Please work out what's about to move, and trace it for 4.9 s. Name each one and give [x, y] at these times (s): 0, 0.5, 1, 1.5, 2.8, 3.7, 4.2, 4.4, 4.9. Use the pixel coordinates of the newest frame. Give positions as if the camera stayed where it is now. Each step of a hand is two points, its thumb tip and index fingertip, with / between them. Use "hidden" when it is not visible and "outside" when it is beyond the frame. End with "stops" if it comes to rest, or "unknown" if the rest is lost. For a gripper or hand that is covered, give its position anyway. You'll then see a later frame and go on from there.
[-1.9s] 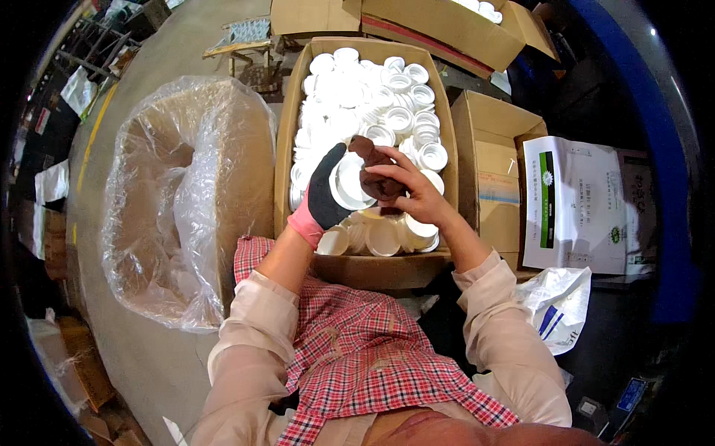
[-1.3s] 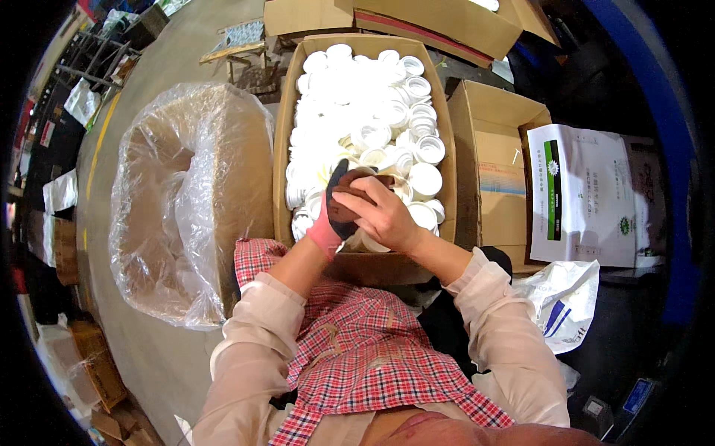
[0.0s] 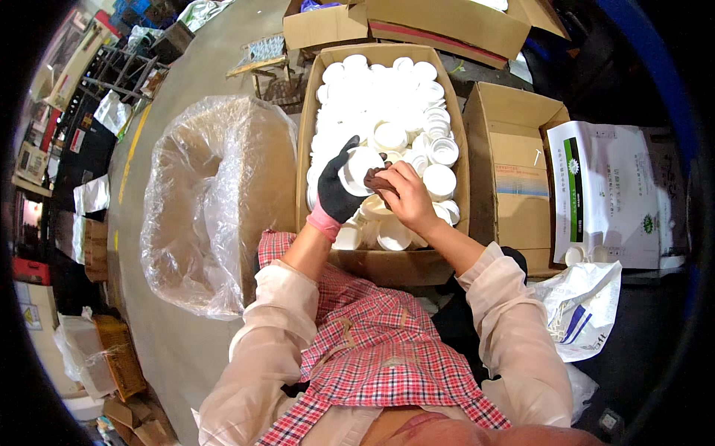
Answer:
brown cloth: [378, 181] [398, 168] [416, 169] [366, 172] [374, 179] [401, 174] [355, 190] [356, 196] [409, 181]
white plastic lid: [361, 171] [383, 193] hidden hidden hidden hidden hidden hidden hidden
white plastic lid: hidden hidden hidden [350, 170] [368, 170] hidden hidden hidden hidden
left hand: [358, 166]/[366, 147] [392, 194]/[390, 171] [346, 167]/[333, 157] [341, 160]/[355, 151] [340, 145]/[378, 144] [339, 187]/[324, 186] [330, 168]/[358, 160] [344, 176]/[371, 177] [373, 209]/[353, 215]
right hand: [386, 191]/[381, 178] [404, 164]/[399, 148] [419, 166]/[411, 146] [374, 194]/[369, 179] [382, 197]/[380, 185] [401, 172]/[396, 160] [363, 210]/[359, 198] [361, 206]/[355, 198] [408, 175]/[407, 165]

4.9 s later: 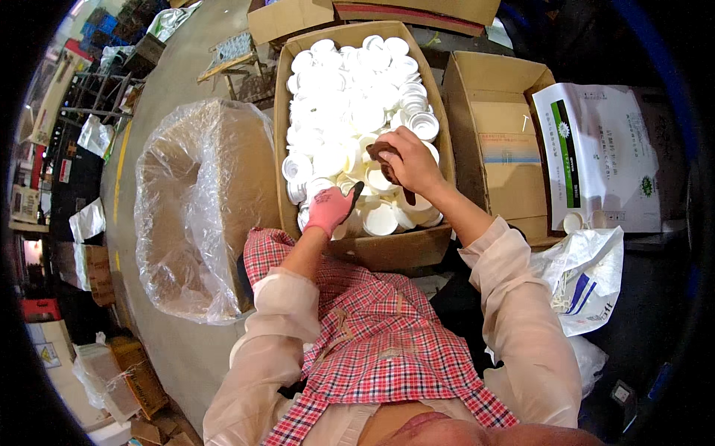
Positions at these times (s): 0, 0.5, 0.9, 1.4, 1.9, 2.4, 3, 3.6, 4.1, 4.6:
brown cloth: [387, 162] [344, 176] [332, 173] [400, 156] [363, 158] [350, 161] [413, 149] [354, 165] [367, 149] [442, 119]
white plastic lid: hidden [329, 169] [350, 197] hidden hidden hidden hidden hidden hidden hidden
white plastic lid: hidden hidden hidden hidden [337, 161] [346, 179] hidden hidden hidden hidden
white plastic lid: hidden hidden hidden hidden hidden hidden hidden [337, 160] [355, 177] hidden
left hand: [356, 193]/[337, 202] [312, 163]/[327, 145] [355, 179]/[356, 161] [371, 188]/[354, 190] [334, 163]/[335, 145] [360, 184]/[338, 153] [377, 175]/[364, 169] [321, 154]/[339, 140] [363, 177]/[354, 153] [430, 164]/[419, 147]
right hand: [384, 156]/[382, 145] [352, 190]/[348, 181] [347, 175]/[340, 165] [397, 144]/[398, 134] [367, 175]/[365, 162] [354, 159]/[354, 147] [410, 138]/[412, 128] [358, 185]/[357, 174] [371, 154]/[373, 143] [444, 110]/[451, 101]

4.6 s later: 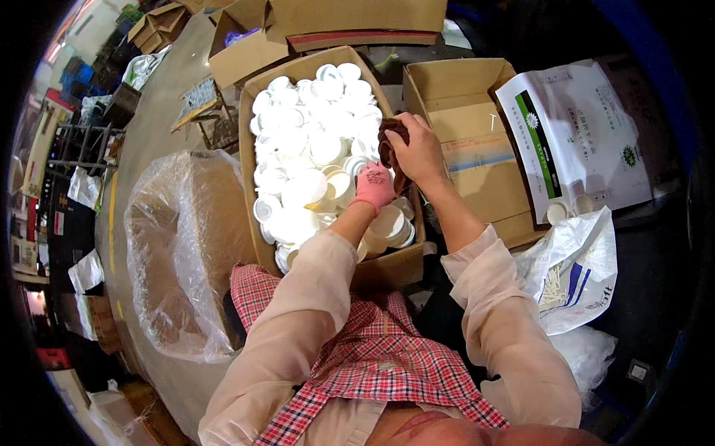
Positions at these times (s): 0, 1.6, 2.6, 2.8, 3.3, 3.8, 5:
brown cloth: [390, 143] [367, 165] [363, 163] [361, 169] [315, 201] [342, 189] [334, 191]
white plastic lid: hidden hidden hidden hidden [308, 210] [326, 220] hidden
left hand: [395, 185]/[383, 170] [354, 203]/[350, 194] [321, 193]/[302, 178] [347, 240]/[333, 222] [288, 202]/[305, 187] [322, 212]/[319, 199] [291, 201]/[318, 176]
right hand: [389, 133]/[396, 122] [368, 159]/[366, 148] [363, 156]/[364, 147] [361, 164]/[362, 154] [330, 217]/[322, 206] [340, 187]/[343, 179] [338, 191]/[335, 176]

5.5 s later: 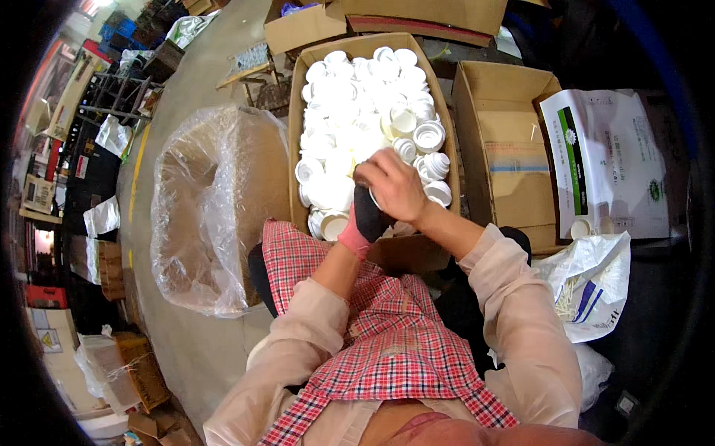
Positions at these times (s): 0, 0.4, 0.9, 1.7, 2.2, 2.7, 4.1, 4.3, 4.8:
brown cloth: [413, 151] [422, 146] [369, 186] [402, 191] [384, 197] stops
stack of white plastic lids: hidden hidden hidden [320, 172] [320, 154] [339, 156] stops
left hand: [366, 171]/[382, 159] [335, 214]/[322, 205] [325, 199]/[330, 181] [286, 157]/[322, 146] [286, 141]/[325, 128] [302, 139]/[343, 129] [351, 159]/[339, 126] [342, 156]/[337, 124] [361, 166]/[350, 129]
right hand: [371, 176]/[369, 169] [410, 139]/[410, 132] [367, 197]/[361, 182] [394, 180]/[401, 160] [438, 150]/[442, 143] [381, 156]/[373, 145] [355, 179]/[346, 135] [355, 179]/[345, 135] [354, 175]/[354, 130]

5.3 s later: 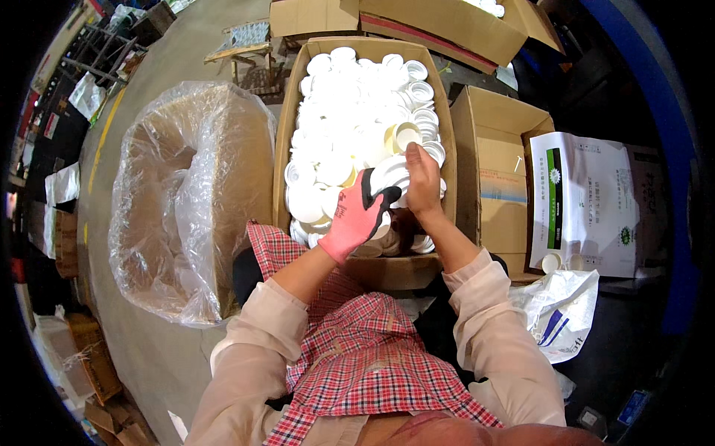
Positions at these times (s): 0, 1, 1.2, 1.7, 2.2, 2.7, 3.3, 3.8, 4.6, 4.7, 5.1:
stack of white plastic lids: hidden [339, 176] [354, 179] [345, 162] [367, 177] [370, 176] [366, 173] [363, 174] [392, 186] [388, 188] [364, 172]
left hand: [380, 194]/[370, 170] [343, 183]/[337, 154] [349, 179]/[340, 158] [318, 152]/[351, 135] [381, 193]/[364, 145] [375, 205]/[372, 160] [366, 175]/[365, 143] [357, 170]/[365, 141] [386, 201]/[374, 176] [380, 194]/[370, 178] [336, 156]/[363, 156]
right hand: [413, 143]/[400, 159] [376, 169]/[377, 151] [386, 179]/[384, 158] [429, 190]/[426, 175] [381, 198]/[379, 157] [376, 204]/[376, 160] [374, 202]/[376, 159] [375, 202]/[375, 159] [412, 145]/[401, 167] [415, 140]/[395, 162] [391, 172]/[380, 147]

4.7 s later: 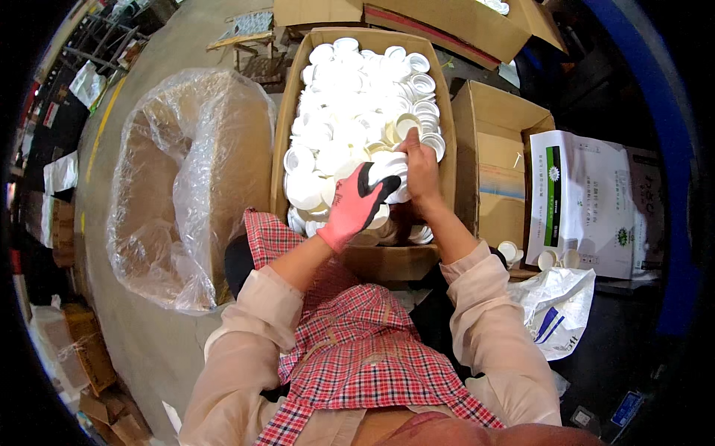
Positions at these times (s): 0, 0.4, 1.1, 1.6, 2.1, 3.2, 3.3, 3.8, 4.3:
stack of white plastic lids: [389, 176] [365, 159] [362, 177] hidden hidden hidden hidden hidden hidden
stack of white plastic lids: hidden hidden hidden hidden [354, 166] [373, 167] [370, 166] [368, 167] [381, 166]
left hand: [380, 182]/[370, 166] [338, 142]/[365, 144] [352, 163]/[362, 158] [298, 169]/[311, 156] [340, 159]/[357, 148] [374, 175]/[367, 138] [365, 166]/[367, 138] [369, 171]/[365, 137] [390, 186]/[378, 136]
right hand: [417, 129]/[396, 151] [392, 159]/[381, 135] [366, 210]/[371, 149] [383, 191]/[384, 189] [402, 179]/[408, 172] [376, 193]/[387, 148] [373, 194]/[385, 148] [374, 196]/[379, 151] [385, 194]/[392, 143]

